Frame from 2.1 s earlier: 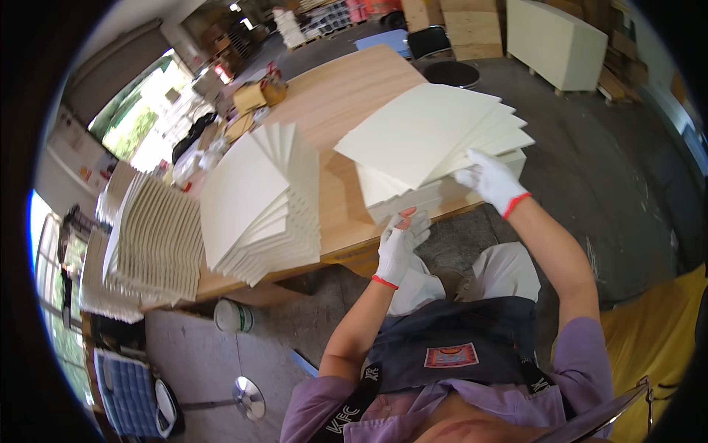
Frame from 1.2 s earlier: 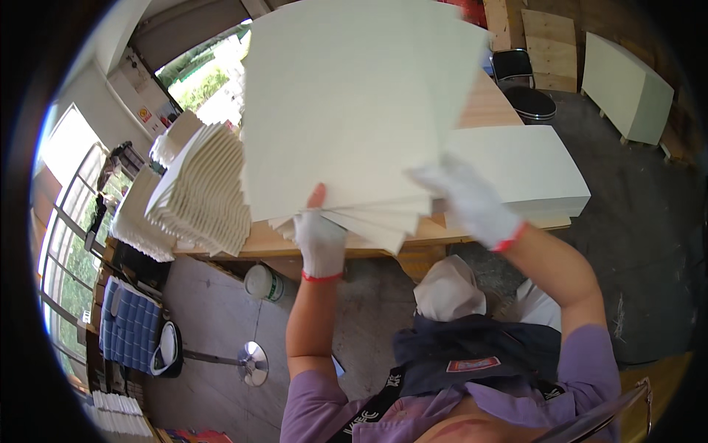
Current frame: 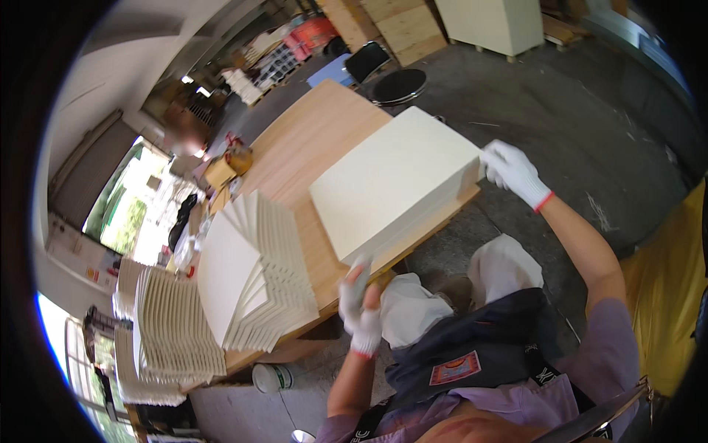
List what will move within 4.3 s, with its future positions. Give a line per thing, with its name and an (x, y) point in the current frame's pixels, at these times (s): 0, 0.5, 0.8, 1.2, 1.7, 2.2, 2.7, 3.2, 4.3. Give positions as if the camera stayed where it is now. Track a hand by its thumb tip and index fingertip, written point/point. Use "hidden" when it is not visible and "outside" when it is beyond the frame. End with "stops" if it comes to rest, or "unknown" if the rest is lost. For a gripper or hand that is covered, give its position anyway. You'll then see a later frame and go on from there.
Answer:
fanned bunch of cream paper sheets: (393, 181) (379, 176) stops
left hand: (376, 286)/(362, 264) (433, 162)/(435, 157) (434, 166)/(440, 152) (446, 168)/(441, 151) (446, 167)/(443, 153) (441, 160)/(440, 147) (444, 170)/(441, 153) (445, 169)/(442, 155) (440, 163)/(442, 148)
right hand: (483, 156)/(484, 164) (454, 151)/(470, 144) (453, 130)/(460, 148) (459, 131)/(462, 144) (458, 132)/(462, 144) (459, 132)/(463, 145) (458, 133)/(461, 143) stops

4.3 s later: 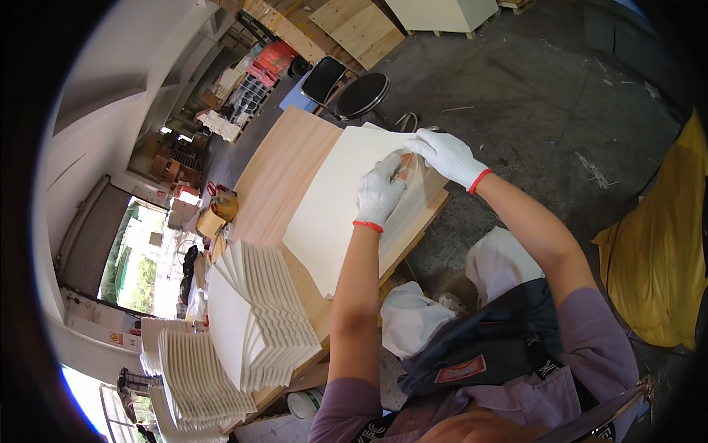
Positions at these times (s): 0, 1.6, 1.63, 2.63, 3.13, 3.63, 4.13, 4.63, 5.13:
right hand: (411, 144)/(420, 147) (415, 141)/(426, 149) (415, 140)/(426, 149) (417, 144)/(427, 151) (419, 141)/(425, 153) (420, 158)/(429, 149) (416, 141)/(413, 143) stops

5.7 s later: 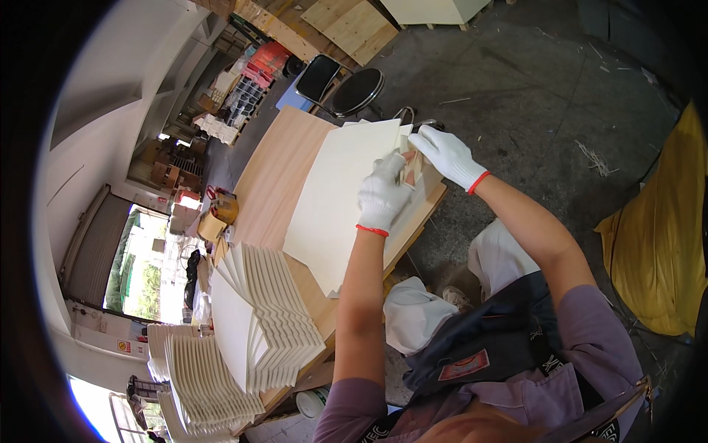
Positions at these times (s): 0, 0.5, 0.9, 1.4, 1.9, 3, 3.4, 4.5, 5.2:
fanned bunch of cream paper sheets: (342, 196) (341, 193) (339, 192) (340, 193) (340, 192) (341, 192) (336, 199) (363, 268) (230, 324)
left hand: (410, 177)/(409, 156) (404, 171)/(402, 154) (407, 168)/(405, 154) (407, 168)/(402, 153) (410, 171)/(407, 156) (415, 174)/(411, 157) (408, 171)/(408, 150) (362, 331)/(350, 314) (240, 350)/(240, 344)
right hand: (416, 137)/(425, 143) (422, 159)/(436, 147) (413, 137)/(412, 139) (414, 138)/(415, 140) (414, 138)/(416, 138) (415, 138)/(425, 144) (416, 129)/(409, 138) (438, 232)/(427, 217) (237, 315)/(246, 314)

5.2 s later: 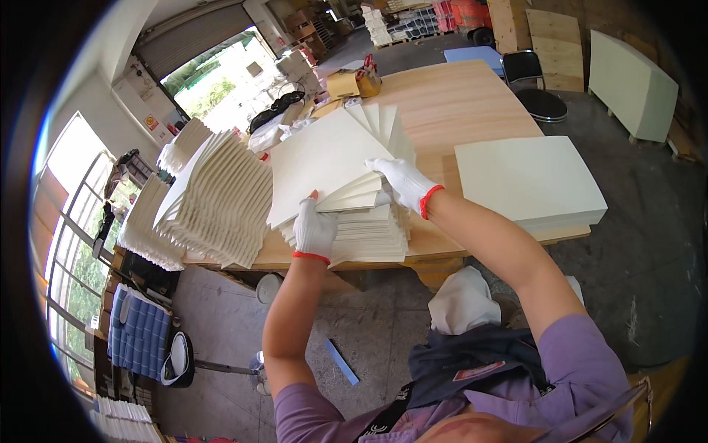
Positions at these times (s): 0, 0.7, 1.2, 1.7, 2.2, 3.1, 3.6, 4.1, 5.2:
left hand: (311, 194)/(313, 190) (417, 268)/(417, 244) (570, 193)/(574, 187) (571, 194)/(578, 189) (573, 199)/(576, 184) (575, 204)/(576, 187) (576, 192)/(581, 185) (576, 200)/(579, 189) (573, 202)/(586, 189)
right hand: (365, 161)/(363, 170) (544, 246)/(535, 251) (590, 199)/(600, 211) (597, 177)/(592, 187) (599, 184)/(592, 190) (598, 182)/(592, 191) (597, 182)/(593, 190) (598, 183)/(594, 191) (592, 202)/(598, 209)

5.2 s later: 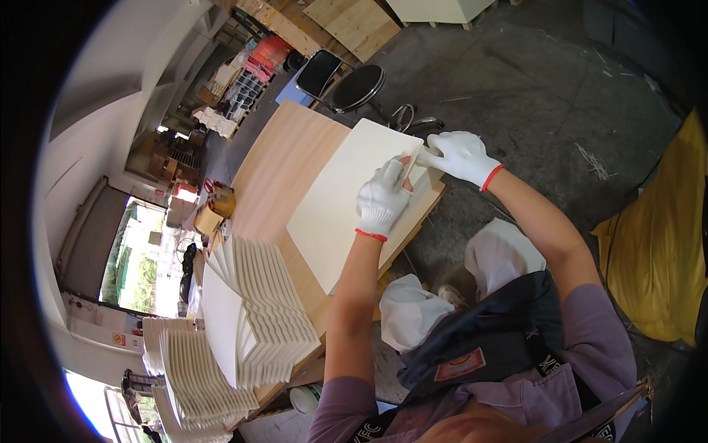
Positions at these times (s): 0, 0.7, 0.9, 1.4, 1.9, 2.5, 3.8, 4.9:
right hand: (423, 158)/(441, 152) (414, 138)/(418, 144) (415, 138)/(419, 146) (414, 138)/(421, 145) (415, 138)/(423, 144) (415, 138)/(426, 146) (412, 143)/(414, 142) (416, 138)/(419, 142)

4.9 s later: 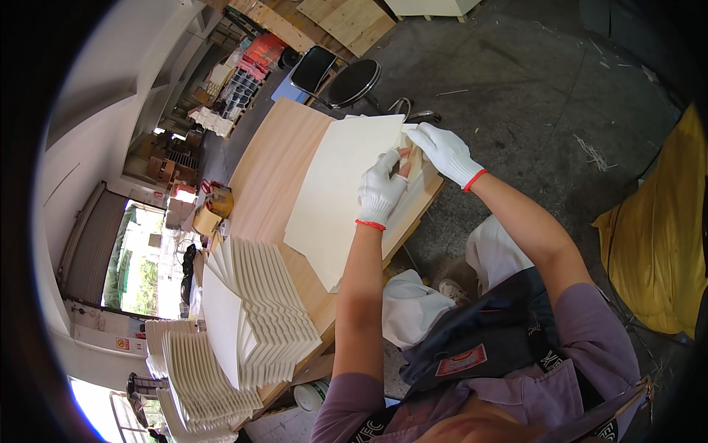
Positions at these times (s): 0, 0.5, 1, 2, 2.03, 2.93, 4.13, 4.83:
left hand: (409, 169)/(406, 153) (411, 169)/(408, 153) (410, 169)/(408, 153) (405, 163)/(402, 154) (407, 165)/(403, 154) (411, 171)/(407, 156) (413, 171)/(409, 157) (399, 184)/(395, 163)
right hand: (412, 133)/(415, 137) (413, 133)/(418, 138) (414, 133)/(423, 141) (408, 146)/(414, 140) (408, 142)/(412, 139) (414, 135)/(414, 135) (414, 135)/(424, 141) (398, 145)/(392, 148)

